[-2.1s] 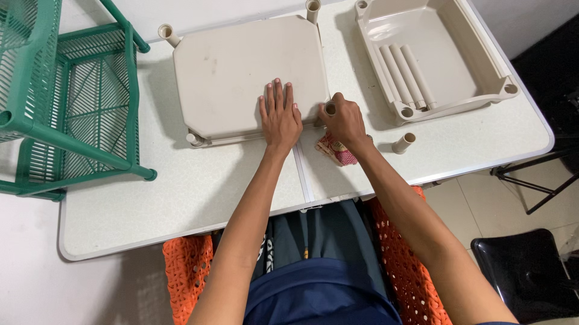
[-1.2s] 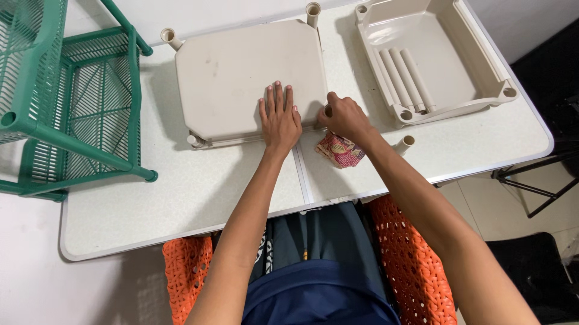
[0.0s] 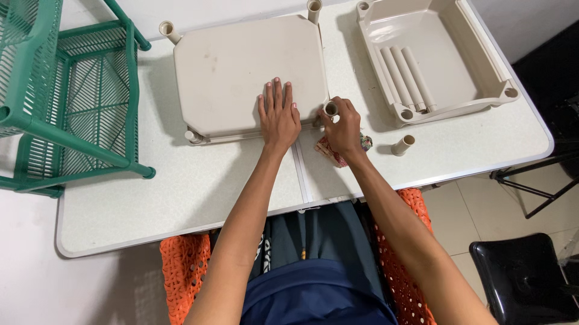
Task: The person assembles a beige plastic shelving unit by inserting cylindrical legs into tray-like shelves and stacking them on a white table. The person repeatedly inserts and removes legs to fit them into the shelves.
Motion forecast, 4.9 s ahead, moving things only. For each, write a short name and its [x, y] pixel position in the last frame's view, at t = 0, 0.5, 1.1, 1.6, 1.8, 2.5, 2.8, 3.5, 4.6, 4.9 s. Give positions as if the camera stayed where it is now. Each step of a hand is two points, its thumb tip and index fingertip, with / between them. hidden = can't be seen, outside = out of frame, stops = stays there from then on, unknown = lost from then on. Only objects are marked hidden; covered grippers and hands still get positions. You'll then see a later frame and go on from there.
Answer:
short beige plastic leg: [328, 112] [329, 112] [328, 111] [327, 113] [327, 114] [327, 112] [328, 112] [328, 111] [363, 108] [376, 115]
left hand: [294, 106]/[287, 82] [293, 106]/[286, 82] [294, 106]/[287, 83] [293, 106]/[287, 82] [293, 106]/[287, 83] [293, 106]/[287, 83] [294, 106]/[287, 83] [293, 106]/[287, 82] [327, 120]/[331, 103] [340, 116]/[343, 100]
right hand: [320, 112]/[327, 105] [318, 112]/[333, 105] [320, 118]/[330, 96] [328, 121]/[324, 104] [326, 123]/[327, 100] [322, 124]/[333, 98] [329, 119]/[328, 101] [330, 119]/[326, 105] [360, 112]/[366, 101] [372, 118]/[381, 103]

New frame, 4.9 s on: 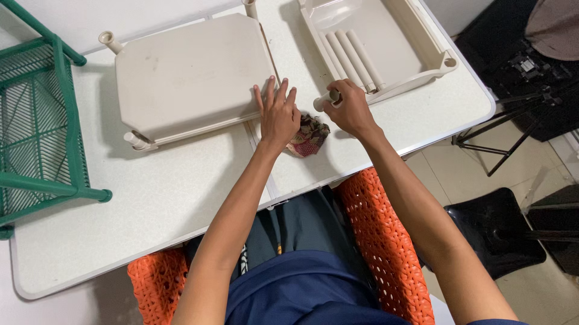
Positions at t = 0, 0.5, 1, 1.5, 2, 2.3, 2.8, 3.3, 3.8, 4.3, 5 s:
beige plastic shelf tray with corner pegs: [196, 79] [196, 79] [196, 79] [196, 79] [196, 79] [193, 80] [177, 75] [155, 89] [147, 96] [180, 85] [173, 82]
short beige plastic leg: [326, 101] [335, 117] [341, 125] [345, 120] [345, 123] stops
short beige plastic leg: [251, 8] [251, 8] [251, 8] [251, 8] [251, 8] [246, 12] [260, 41] [241, 75] [231, 100] [219, 138] [182, 152]
left hand: [294, 106]/[294, 91] [335, 124]/[332, 108] [343, 133]/[336, 118] [348, 131]/[339, 112] [292, 122]/[285, 104] [253, 134]/[243, 117] [239, 142]/[206, 126] [185, 156]/[155, 152] [205, 155]/[177, 135] [212, 152]/[166, 137] [191, 155]/[158, 148]
right hand: [323, 104]/[329, 88] [337, 123]/[340, 95] [355, 128]/[362, 111] [360, 127]/[370, 107] [322, 105]/[321, 93] [276, 112]/[274, 87] [236, 133]/[231, 120] [229, 129]/[225, 121] [236, 118]/[237, 98] [220, 156]/[222, 140] [226, 135]/[212, 131]

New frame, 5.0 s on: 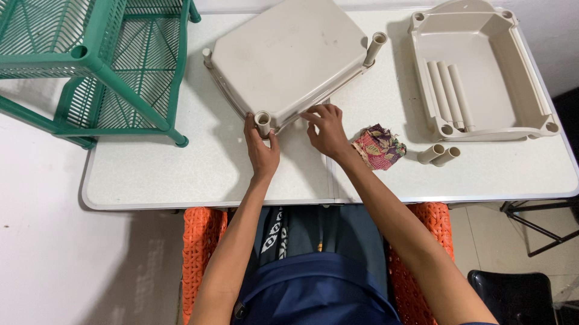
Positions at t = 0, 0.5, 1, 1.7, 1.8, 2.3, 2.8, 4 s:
beige plastic shelf tray with corner pegs: [287, 60] [299, 66] [308, 76] stops
short beige plastic leg: [263, 125] [251, 126] [240, 122] [244, 127] stops
left hand: [273, 130]/[249, 113] [258, 132]/[240, 113] [249, 123]/[244, 117] [250, 132]/[245, 114] [247, 133]/[243, 113] [247, 130]/[236, 126] [249, 127]/[234, 123] [246, 120]/[240, 121]
right hand: [311, 123]/[300, 115] [305, 126]/[305, 118] [291, 113]/[297, 112] [270, 135]/[285, 85] [270, 136]/[285, 84] [268, 123]/[285, 84] stops

